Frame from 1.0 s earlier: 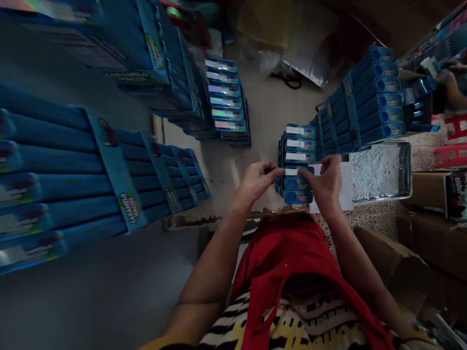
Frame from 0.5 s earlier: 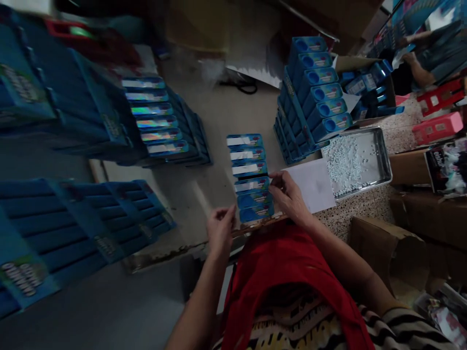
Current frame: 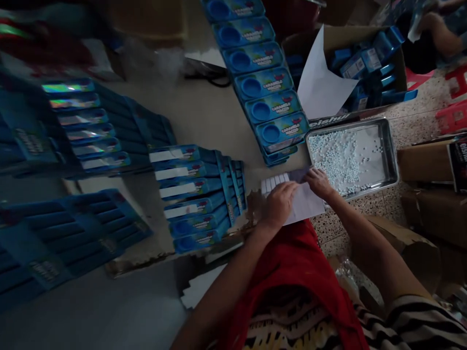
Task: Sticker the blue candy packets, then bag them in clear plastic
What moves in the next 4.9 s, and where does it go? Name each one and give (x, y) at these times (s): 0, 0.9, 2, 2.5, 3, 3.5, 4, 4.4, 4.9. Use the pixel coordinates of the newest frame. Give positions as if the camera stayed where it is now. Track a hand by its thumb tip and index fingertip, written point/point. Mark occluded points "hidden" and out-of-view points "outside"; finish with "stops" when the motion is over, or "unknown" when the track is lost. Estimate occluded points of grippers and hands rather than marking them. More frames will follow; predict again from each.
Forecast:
white sticker backing sheet: (298, 197) (294, 209) (292, 200) (289, 210) stops
holographic sticker strip: hidden hidden hidden (295, 209) (229, 250) (188, 224) (190, 224) (202, 219) (168, 239)
holographic sticker strip: hidden hidden hidden hidden (253, 271) (216, 246) (219, 244) (226, 240) (172, 275)
left hand: (295, 190)/(300, 188) (287, 187)/(285, 190) (283, 182)/(284, 184) (281, 198)/(289, 198) (211, 256)/(211, 262) (171, 227)/(176, 228) (173, 227)/(177, 229) (194, 216)/(189, 221) (154, 289)/(176, 278)
right hand: (305, 179)/(304, 181) (294, 192)/(287, 183) (298, 202)/(297, 201) (302, 218)/(306, 218) (246, 242)/(258, 240) (205, 215)/(214, 220) (210, 215)/(221, 220) (208, 217)/(237, 209) (149, 243)/(197, 230)

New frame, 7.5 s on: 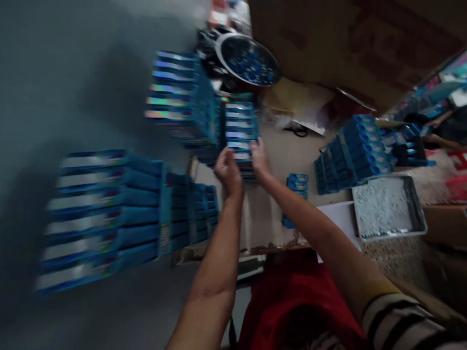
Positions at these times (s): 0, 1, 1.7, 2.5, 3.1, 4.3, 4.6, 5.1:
holographic sticker strip: hidden hidden hidden (349, 217) (328, 207) (293, 177) stops
holographic sticker strip: hidden hidden hidden hidden (343, 229) (300, 192) (304, 192) (297, 190)
left hand: (222, 142)/(231, 147) (328, 215)/(324, 209) (334, 211)/(329, 215) (338, 201)/(336, 208) (324, 204)/(319, 208) (288, 175)/(284, 179) (285, 178)/(281, 180) (291, 190)/(287, 195)
right hand: (247, 132)/(250, 131) (341, 215)/(344, 218) (334, 213)/(329, 206) (360, 220)/(359, 223) (336, 207)/(336, 211) (298, 176)/(307, 177) (303, 176)/(307, 176) (301, 171)/(309, 174)

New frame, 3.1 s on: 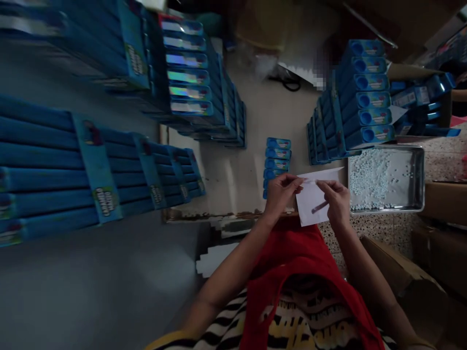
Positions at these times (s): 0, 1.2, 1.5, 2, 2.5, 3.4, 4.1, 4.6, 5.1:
holographic sticker strip: (309, 181) (275, 143) (279, 144) (273, 143) stops
holographic sticker strip: (320, 207) (282, 161) (286, 161) (267, 159) (267, 154) (270, 153) stops
left hand: (304, 178)/(300, 181) (268, 140)/(266, 145) (268, 144)/(264, 146) (263, 158)/(263, 164) (263, 150)/(260, 155) (268, 151)/(267, 156) (273, 209)/(269, 211) (324, 188)/(321, 181) (326, 188)/(326, 187)
right hand: (317, 182)/(320, 185) (283, 143)/(294, 144) (288, 142)/(295, 144) (278, 135)/(291, 140) (281, 150)/(293, 149) (281, 153)/(294, 151) unknown

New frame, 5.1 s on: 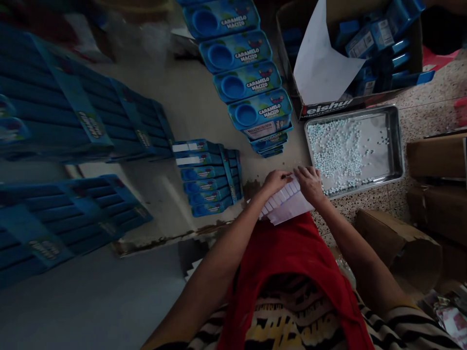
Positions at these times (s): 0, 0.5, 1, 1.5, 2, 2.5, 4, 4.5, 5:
white sticker backing sheet: (287, 199) (281, 204) (280, 200) (281, 195) (274, 192) stops
holographic sticker strip: hidden hidden hidden hidden (282, 192) (246, 200) (206, 169) (188, 172) (188, 172)
holographic sticker strip: hidden hidden hidden hidden (287, 209) (246, 233) (208, 188) (173, 201) (164, 200)
left hand: (292, 179)/(294, 176) (288, 181)/(290, 182) (287, 180)/(290, 176) (285, 169)/(288, 165) (257, 179)/(279, 181) (233, 197)/(235, 198) (194, 170)/(197, 173) (167, 202)/(191, 195) (176, 190)/(178, 194)
right hand: (298, 177)/(293, 170) (299, 189)/(293, 182) (297, 186)/(292, 185) (301, 188)/(301, 190) (290, 195)/(297, 196) (250, 205)/(264, 206) (212, 166)/(231, 166) (181, 160)/(209, 167) (193, 184)/(219, 174)

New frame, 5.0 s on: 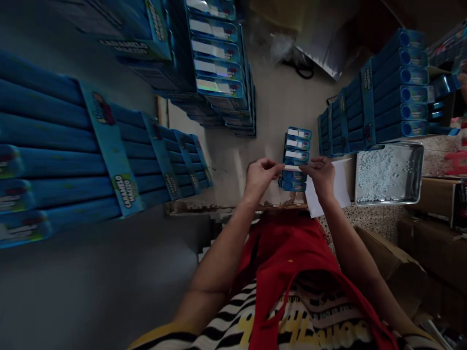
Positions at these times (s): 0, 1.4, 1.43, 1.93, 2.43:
left hand: (287, 165)/(278, 168) (283, 165)/(277, 164) (283, 166)/(276, 164) (292, 216)/(290, 214) (324, 166)/(328, 163)
right hand: (300, 163)/(313, 161) (298, 163)/(308, 160) (298, 164)/(308, 160) (336, 196)/(343, 194) (353, 174)/(346, 180)

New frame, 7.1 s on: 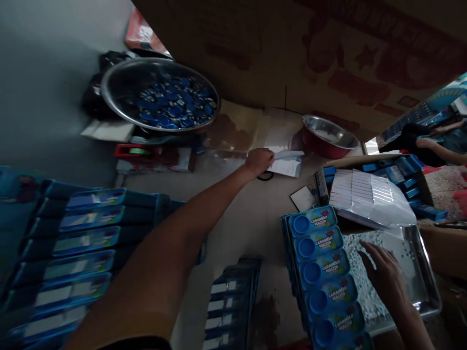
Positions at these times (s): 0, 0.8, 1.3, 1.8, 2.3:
shiny holographic sticker sheet: (285, 154) (290, 211) outside hidden outside
right hand: (361, 253)/(358, 242) (400, 185)/(352, 192) unknown

